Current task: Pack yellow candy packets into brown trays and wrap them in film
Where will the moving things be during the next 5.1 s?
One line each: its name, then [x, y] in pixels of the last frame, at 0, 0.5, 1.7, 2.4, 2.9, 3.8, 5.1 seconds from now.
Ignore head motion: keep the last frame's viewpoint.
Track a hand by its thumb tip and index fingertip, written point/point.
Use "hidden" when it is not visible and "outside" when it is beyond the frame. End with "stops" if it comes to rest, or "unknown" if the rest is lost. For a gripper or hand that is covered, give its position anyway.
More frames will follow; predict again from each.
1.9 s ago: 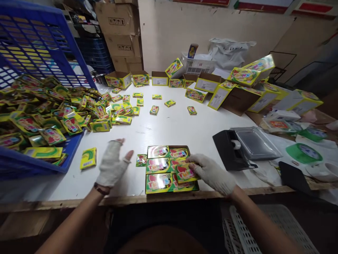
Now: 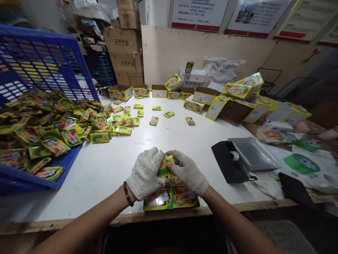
yellow candy packet: [166, 166] [184, 145] hidden hidden hidden hidden hidden
clear plastic cover: [254, 153] [254, 153] [254, 153] [254, 148] [229, 153] [169, 167] [172, 182]
left hand: [167, 174]/[164, 159] [179, 151]/[178, 149] [180, 170]/[182, 164] [181, 170]/[181, 162] [182, 169]/[184, 162] [155, 149]/[154, 149] [186, 170]/[186, 165]
right hand: [170, 161]/[167, 154] [187, 145]/[175, 138] [246, 149]/[243, 149] [249, 157]/[251, 159] unknown

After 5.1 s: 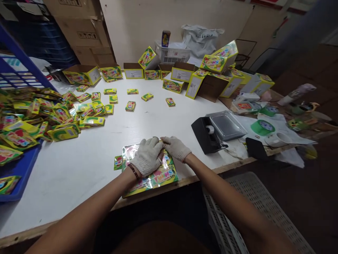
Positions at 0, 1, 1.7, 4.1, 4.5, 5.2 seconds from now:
brown tray filled with candy packets: [149, 168] [149, 168] [149, 168] [154, 151] [161, 140] [162, 142]
clear plastic cover: [149, 167] [147, 166] [147, 166] [155, 149] [162, 138] [162, 140]
left hand: [162, 152]/[163, 147] [169, 162]/[170, 148] [171, 164]/[171, 148] [148, 174]/[159, 166] [160, 159]/[167, 152] [159, 159]/[165, 148]
right hand: [163, 145]/[160, 140] [222, 141]/[224, 145] unknown

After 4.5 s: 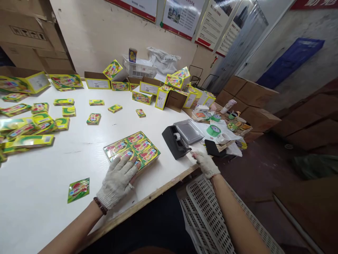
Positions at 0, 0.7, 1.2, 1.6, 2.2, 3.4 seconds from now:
left hand: [132, 175]/[140, 166] [131, 175]/[136, 162] [144, 169]/[140, 168] [126, 155]/[126, 150] [122, 184]/[133, 172] [134, 171]/[136, 166]
right hand: [192, 153]/[192, 157] [147, 167]/[150, 173] [143, 171]/[146, 177] [146, 156]/[150, 165] [187, 141]/[185, 145] [151, 169]/[153, 175]

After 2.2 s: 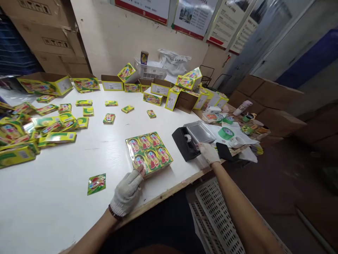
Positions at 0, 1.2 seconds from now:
left hand: [135, 181]/[146, 170] [147, 170]/[149, 164]
right hand: [198, 143]/[196, 147] [163, 169]/[165, 175]

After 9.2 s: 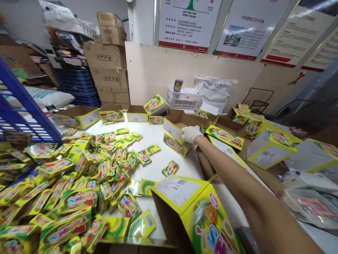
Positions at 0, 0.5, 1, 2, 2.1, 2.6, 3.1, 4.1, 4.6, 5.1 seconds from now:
brown tray with yellow sides: [184, 127] outside hidden hidden hidden hidden hidden hidden hidden hidden
right hand: [180, 137]/[182, 136] outside/[324, 142] unknown

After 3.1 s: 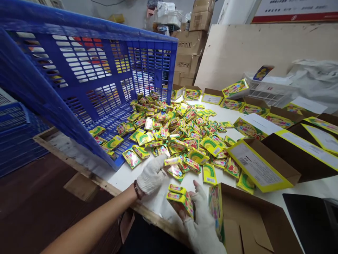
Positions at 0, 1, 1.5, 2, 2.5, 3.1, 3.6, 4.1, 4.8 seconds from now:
stack of yellow candy packets: [180, 200] [172, 202] [171, 191] [254, 219] [230, 238] [218, 225] [217, 213] [211, 219] [213, 221]
yellow candy packet: hidden [174, 168] [174, 168] [174, 168] [174, 168] [174, 168] [174, 168] [174, 168] [166, 175]
left hand: [168, 168]/[175, 161] [137, 157]/[141, 149] [161, 172]/[171, 169] [208, 242]/[209, 216] [205, 235]/[210, 236] [222, 253]/[222, 252] [223, 252]/[221, 253] [202, 213]/[205, 214] [171, 177]/[164, 169]
right hand: [184, 208]/[184, 193] [173, 212]/[175, 191] [167, 205]/[178, 181] [257, 250]/[247, 192] [233, 240]/[235, 239] [214, 206]/[214, 203] [218, 192]/[212, 189] [217, 201]/[211, 197] [192, 171]/[186, 159]

